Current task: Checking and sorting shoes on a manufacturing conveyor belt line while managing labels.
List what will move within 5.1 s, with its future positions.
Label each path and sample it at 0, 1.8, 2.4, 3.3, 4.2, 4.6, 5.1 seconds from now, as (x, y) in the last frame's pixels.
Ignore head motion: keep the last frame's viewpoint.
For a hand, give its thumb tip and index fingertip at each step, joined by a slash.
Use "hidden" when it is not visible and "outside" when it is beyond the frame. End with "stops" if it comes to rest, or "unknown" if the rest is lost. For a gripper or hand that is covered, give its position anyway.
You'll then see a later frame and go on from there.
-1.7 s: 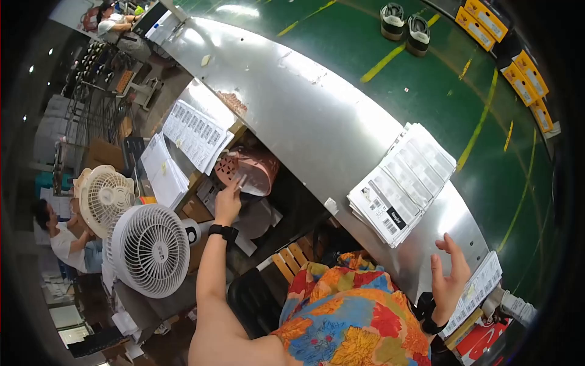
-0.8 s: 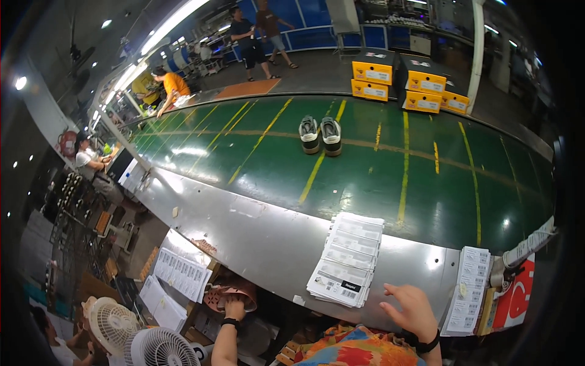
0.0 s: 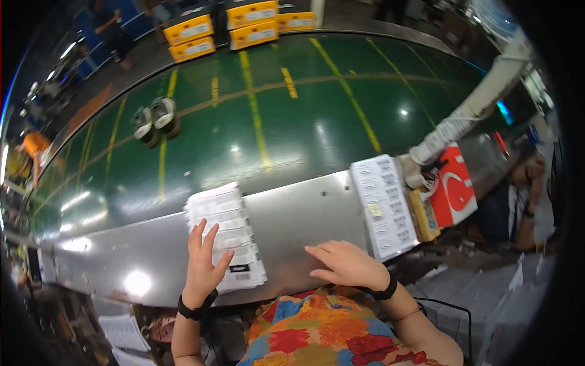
stack of barcode label sheets: (384, 207) (345, 237) (342, 237) (348, 233) (346, 251) stops
single barcode label sheet: hidden hidden hidden hidden (286, 233) (280, 242) (278, 246)
small yellow sticker wad: (375, 210) (354, 218) (419, 184) hidden hidden (258, 232) (258, 232)
left hand: (228, 253)/(215, 228) (336, 236)/(331, 216) (329, 232)/(314, 234) (297, 276)/(311, 267) (283, 290)/(297, 265) (339, 362)/(364, 350) (361, 347)/(372, 339)
right hand: (315, 274)/(311, 249) (364, 236)/(349, 234) (403, 185)/(400, 169) (319, 274)/(310, 269) (300, 195)/(296, 195) (287, 213)/(302, 200) (264, 234)/(273, 216)

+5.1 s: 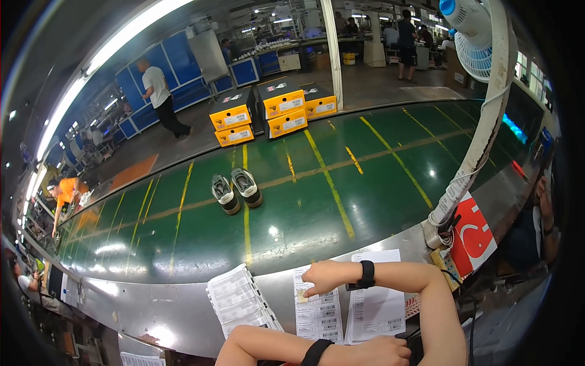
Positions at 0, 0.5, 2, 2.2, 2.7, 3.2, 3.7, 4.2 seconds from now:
right hand: (306, 297)/(314, 283) (323, 309)/(318, 295) (322, 308)/(329, 296) (321, 305)/(327, 294) (322, 312)/(327, 301) (324, 313)/(327, 302) (323, 314)/(324, 302) (329, 312)/(331, 300)

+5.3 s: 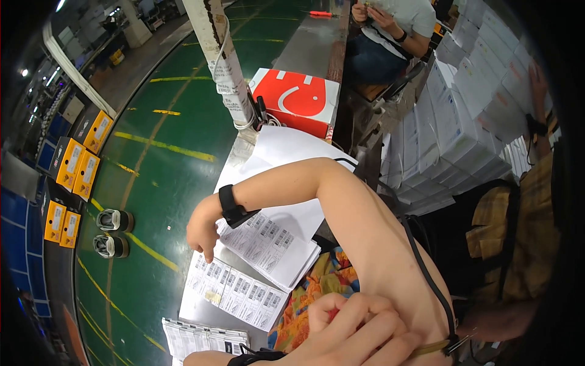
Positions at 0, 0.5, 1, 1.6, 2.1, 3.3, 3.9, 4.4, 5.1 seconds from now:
green sneaker with white stripes: (111, 246) (111, 246) (111, 246) (111, 246) (111, 246) (111, 246) (113, 218) (125, 245) (122, 246)
green sneaker with white stripes: (115, 221) (115, 221) (115, 221) (115, 221) (115, 221) (115, 221) (121, 192) (143, 230) (136, 250)
left hand: (396, 352)/(409, 342) outside/(439, 342) (464, 325)/(455, 302) (436, 349)/(431, 329) (172, 257)/(166, 246) (165, 226)/(142, 202) (148, 193)/(127, 179) (174, 263)/(157, 253) (186, 269)/(171, 271)
right hand: (209, 261)/(211, 247) (171, 172)/(181, 170) (193, 169)/(204, 166) (186, 179)/(195, 175) (195, 228)/(193, 225) (240, 267)/(226, 259) (242, 264)/(225, 253) (171, 218)/(164, 209) (161, 246)/(146, 243)

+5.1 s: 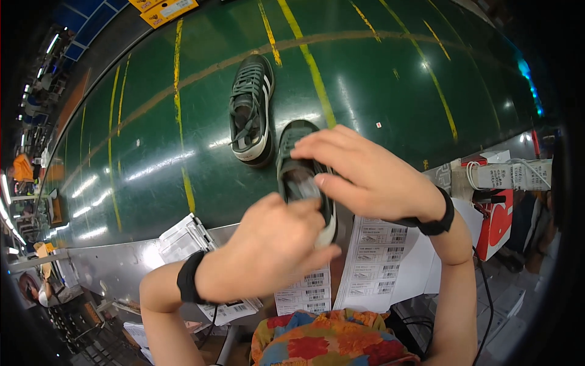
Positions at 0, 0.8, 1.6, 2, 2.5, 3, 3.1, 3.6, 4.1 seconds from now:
green sneaker with white stripes: (251, 108) (251, 108) (280, 226) (282, 215) (236, 97) outside outside outside outside
green sneaker with white stripes: (304, 178) (328, 195) (332, 79) (332, 79) (351, 75) outside outside outside outside
left hand: (327, 255)/(306, 234) (345, 304)/(343, 245) (310, 308)/(281, 289) (301, 302)/(275, 277) (235, 153)/(216, 137) (185, 4)/(168, 3) outside outside (184, 10)/(175, 4)
right hand: (323, 187)/(304, 154) (338, 160)/(330, 156) (284, 193)/(290, 187) (291, 166)/(299, 163) (374, 114)/(387, 102) outside outside outside outside

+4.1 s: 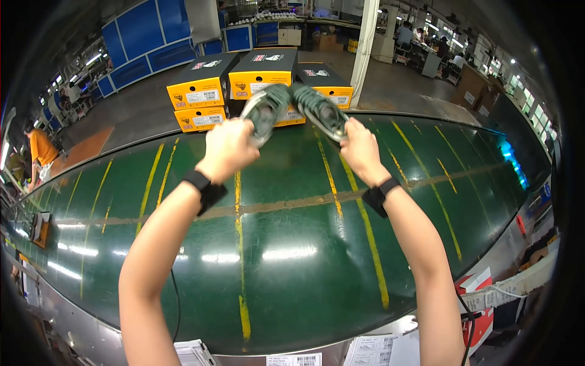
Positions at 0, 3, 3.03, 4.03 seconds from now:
green sneaker with white stripes: (265, 112) (302, 250) (302, 250) hidden
green sneaker with white stripes: (322, 112) (339, 257) (339, 257) hidden
black and yellow shoe box: (262, 75) (290, 87) (293, 88) hidden
left hand: (250, 149)/(243, 138) outside outside unknown
right hand: (346, 140)/(349, 132) (295, 85)/(300, 81) (298, 89)/(302, 86) unknown

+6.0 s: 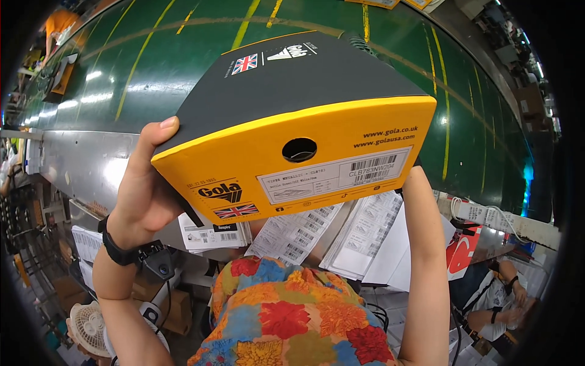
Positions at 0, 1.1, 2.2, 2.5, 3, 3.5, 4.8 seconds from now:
green sneaker with white stripes: hidden (360, 62) hidden hidden (469, 73) (404, 57) (404, 55)
green sneaker with white stripes: (361, 45) (394, 85) hidden hidden (462, 119) (430, 82) (433, 83)
black and yellow shoe box: (297, 133) (330, 148) (289, 137) (316, 143) (372, 117) (402, 73) (402, 73)
left hand: (163, 115)/(212, 125) (170, 124)/(213, 135) (152, 106)/(191, 107) (154, 107)/(196, 104) (301, 87)/(313, 102) (316, 196)/(310, 154) (253, 219)/(244, 190)
right hand: (372, 106)/(375, 94) (361, 108)/(378, 95) (373, 112)/(387, 102) (396, 102)/(407, 96) (476, 82)/(469, 82) (411, 89)/(425, 83) (337, 88)/(339, 85)

